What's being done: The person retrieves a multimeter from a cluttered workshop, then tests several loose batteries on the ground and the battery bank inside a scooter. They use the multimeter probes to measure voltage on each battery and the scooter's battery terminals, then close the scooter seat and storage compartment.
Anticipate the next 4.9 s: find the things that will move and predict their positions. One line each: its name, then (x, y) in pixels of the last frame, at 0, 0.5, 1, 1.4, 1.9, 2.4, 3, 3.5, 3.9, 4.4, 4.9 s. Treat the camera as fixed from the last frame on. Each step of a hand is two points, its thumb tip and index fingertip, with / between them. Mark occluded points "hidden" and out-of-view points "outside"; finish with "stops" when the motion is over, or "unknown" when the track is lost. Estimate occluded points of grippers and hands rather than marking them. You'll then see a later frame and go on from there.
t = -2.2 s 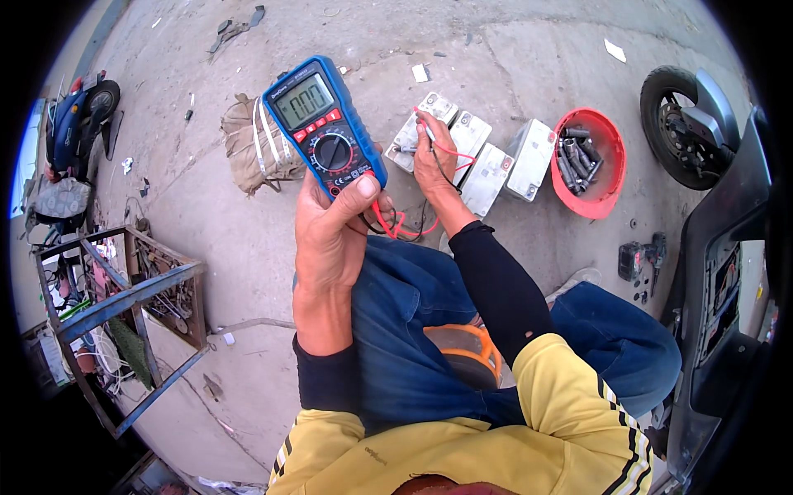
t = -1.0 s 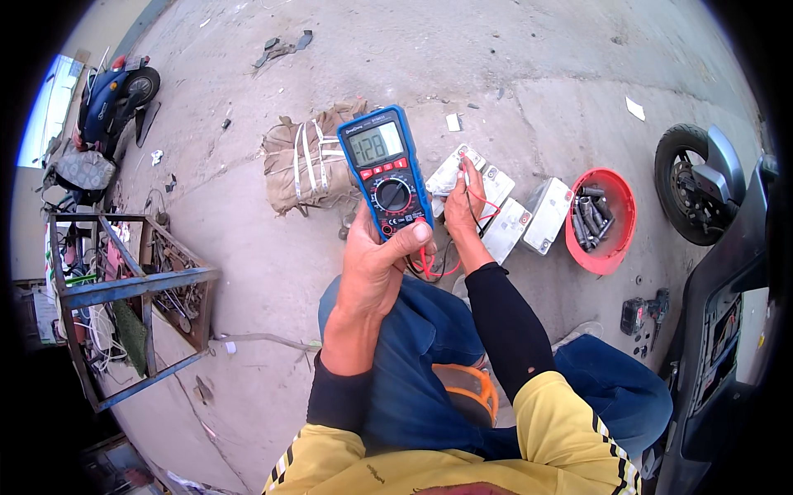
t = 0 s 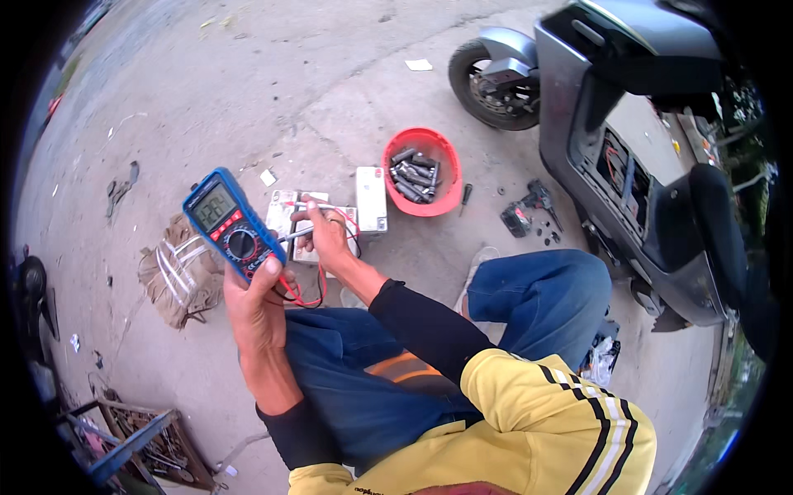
blue digital multimeter: (233, 230) (442, 217) (619, 253) (636, 289) hidden hidden hidden (648, 297) (663, 271) (653, 247) (605, 154)
red test probe: (304, 204) (595, 233) (629, 270) hidden hidden hidden hidden hidden (667, 296) (666, 274) (663, 247)
black test probe: (295, 234) (581, 249) (619, 281) hidden hidden hidden hidden hidden hidden hidden (657, 254)
orange-framed stool: (404, 370) (404, 370) (404, 370) (404, 370) (404, 370) (404, 370) (434, 362) (446, 357) (484, 329) stops
left hand: (275, 259)/(260, 236) (476, 294)/(455, 235) (617, 298)/(607, 263) (638, 316)/(630, 286) (656, 310)/(648, 285) (669, 301)/(660, 285) (522, 347)/(499, 330) (499, 378)/(483, 369) (544, 325)/(535, 314) (649, 263)/(642, 252) (608, 168)/(603, 166)
right hand: (312, 202)/(304, 201) (613, 228)/(595, 226) (645, 270)/(623, 256) (661, 289)/(644, 274) (674, 288)/(659, 271) (685, 287)/(673, 270) (683, 311)/(671, 298) (675, 290)/(660, 281) (677, 283)/(663, 271) (674, 256)/(654, 244) (666, 246)/(658, 240)

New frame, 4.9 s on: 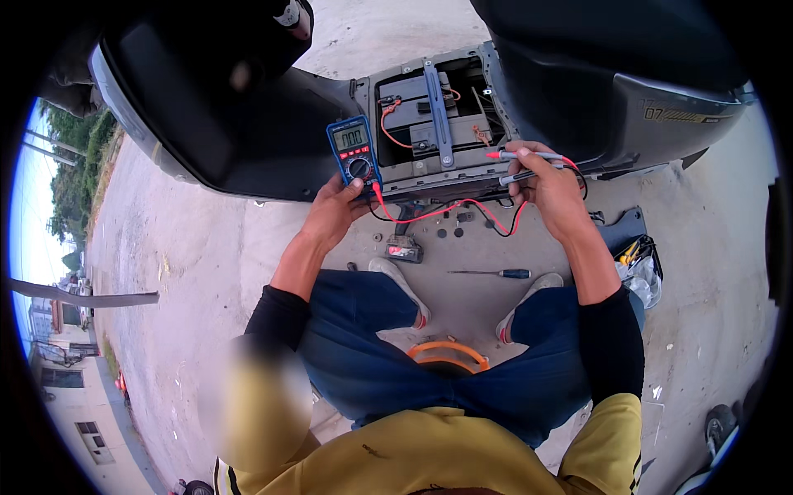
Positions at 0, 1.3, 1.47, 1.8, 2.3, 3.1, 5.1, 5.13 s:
red test probe: (523, 155) (472, 161) (466, 169) (401, 156) (396, 151) (397, 148) (444, 153) (444, 153)
black test probe: (520, 176) (471, 184) (472, 185) (475, 187) (516, 138) (523, 132) (487, 158) (487, 158)
left hand: (359, 178)/(365, 170) (453, 192)/(451, 172) (444, 186)/(445, 168) (416, 152)/(416, 149) (412, 150)/(412, 148) (414, 146)/(414, 147) (444, 157)/(454, 163) (444, 157)/(454, 163)
right hand: (522, 151)/(508, 154) (450, 171)/(456, 179) (450, 169)/(459, 178) (470, 158)/(472, 195) (499, 128)/(495, 140) (505, 124)/(505, 133) (485, 151)/(476, 165) (485, 151)/(476, 166)

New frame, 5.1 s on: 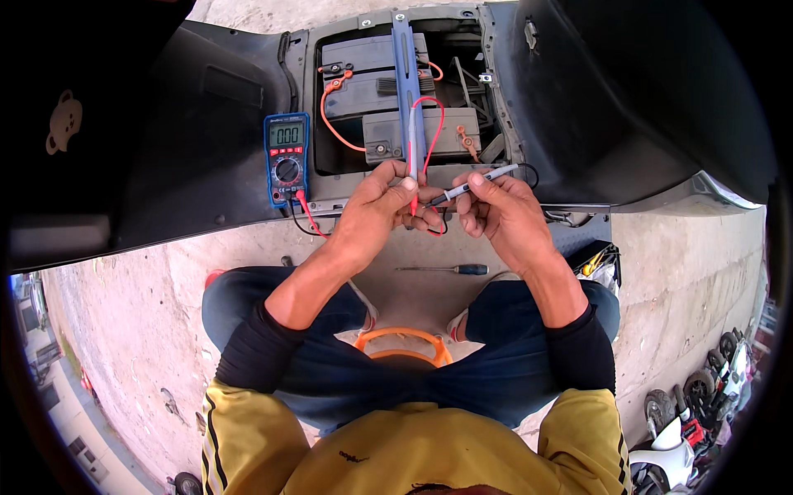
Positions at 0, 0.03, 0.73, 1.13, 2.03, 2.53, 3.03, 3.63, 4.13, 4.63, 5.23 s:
red test probe: (413, 167) (414, 168) (476, 212) (526, 182) (539, 246) (575, 250) (559, 200) (515, 165) (512, 150) (517, 141) (505, 140)
black test probe: (475, 183) (474, 183) (433, 197) (338, 190) (372, 267) (335, 310) (310, 170) (337, 145) (342, 141) (355, 135) (353, 135)
left hand: (413, 176)/(425, 180) (414, 177)/(425, 180) (408, 221)/(409, 203) (335, 148)/(340, 140) (366, 249)/(365, 244) (317, 294)/(332, 288) (346, 167)/(353, 158) (362, 143)/(367, 137) (367, 141)/(369, 140) stops
right hand: (474, 174)/(456, 188) (473, 174)/(456, 189) (476, 177)/(464, 214) (533, 144)/(512, 175) (517, 207)/(525, 251) (579, 215)/(562, 243) (545, 190)/(544, 185) (496, 159)/(491, 154) (490, 137)/(486, 147) (501, 131)/(495, 139) (488, 132)/(484, 142)

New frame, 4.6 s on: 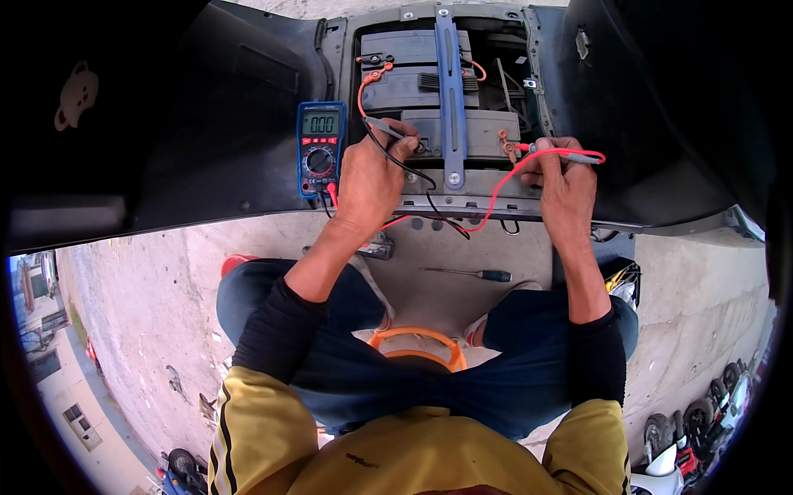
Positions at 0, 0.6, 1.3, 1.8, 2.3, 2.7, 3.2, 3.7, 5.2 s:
red test probe: (558, 152) (545, 149) (543, 146) (545, 141) (542, 142) (555, 131) (540, 104) (529, 87) (492, 58)
black test probe: (392, 131) (389, 131) (399, 134) (401, 133) (401, 132) (388, 114) (349, 60) (356, 59) (391, 54)
left hand: (409, 141)/(406, 136) (408, 140)/(407, 136) (414, 143)/(411, 140) (414, 143)/(412, 139) (415, 144)/(413, 138) (406, 125)/(405, 121) (361, 67)/(364, 65) (366, 64)/(363, 66) (379, 77)/(376, 67)
right hand: (542, 141)/(535, 148) (529, 140)/(524, 150) (527, 137)/(525, 148) (527, 137)/(528, 147) (527, 136)/(527, 148) (531, 120)/(526, 135) (522, 91)/(516, 109) (512, 78)/(505, 88) (473, 56)/(479, 65)

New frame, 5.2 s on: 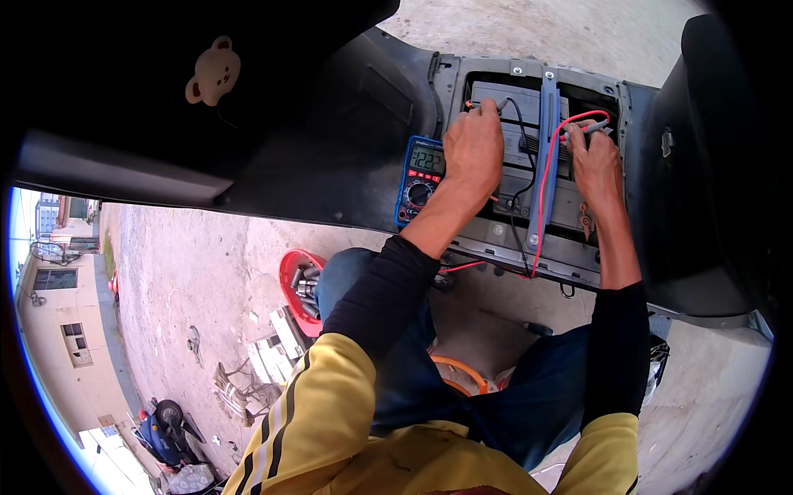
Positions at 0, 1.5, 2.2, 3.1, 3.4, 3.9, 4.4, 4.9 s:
red test probe: (586, 130) (598, 122) (584, 119) (585, 120) (586, 121) (584, 121) (603, 132) (601, 138)
black test probe: (499, 106) (456, 84) (460, 88) (509, 98) (512, 100) (507, 100) (468, 85) (468, 93)
left hand: (484, 125)/(484, 114) (466, 93)/(467, 94) (477, 96)/(471, 95) (493, 110)/(491, 105) (495, 109)/(492, 105) (491, 109)/(489, 103) (482, 100)/(475, 99) (479, 109)/(473, 108)
right hand: (570, 125)/(573, 134) (590, 112)/(582, 126) (579, 113)/(570, 127) (575, 113)/(576, 118) (575, 114)/(576, 118) (571, 114)/(572, 117) (592, 121)/(587, 128) (592, 128)/(585, 141)

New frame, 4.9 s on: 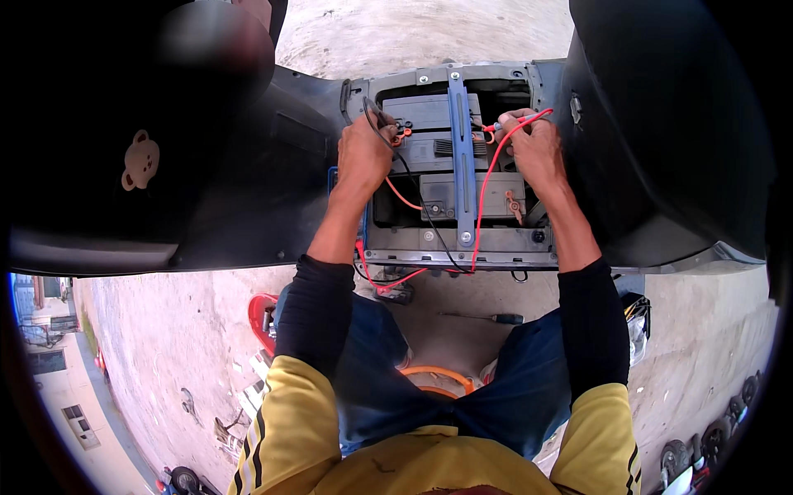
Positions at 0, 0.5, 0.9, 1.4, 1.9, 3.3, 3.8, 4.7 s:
red test probe: (515, 123) (501, 125) (501, 125) (504, 125) (501, 127) (544, 180) (534, 186) (539, 188)
black test probe: (378, 114) (383, 119) (405, 113) (428, 115) (426, 115) (417, 179) (420, 182) (432, 175)
left hand: (391, 127)/(386, 126) (390, 128)/(390, 127) (395, 134)/(395, 131) (410, 133)/(409, 131) (408, 133)/(407, 130) (424, 191)/(426, 187) (424, 191)/(424, 188) (430, 192)/(429, 192)
right hand: (503, 116)/(501, 129) (492, 123)/(489, 137) (488, 121)/(491, 126) (487, 123)/(492, 126) (487, 125)/(490, 127) (533, 184)/(537, 202) stops

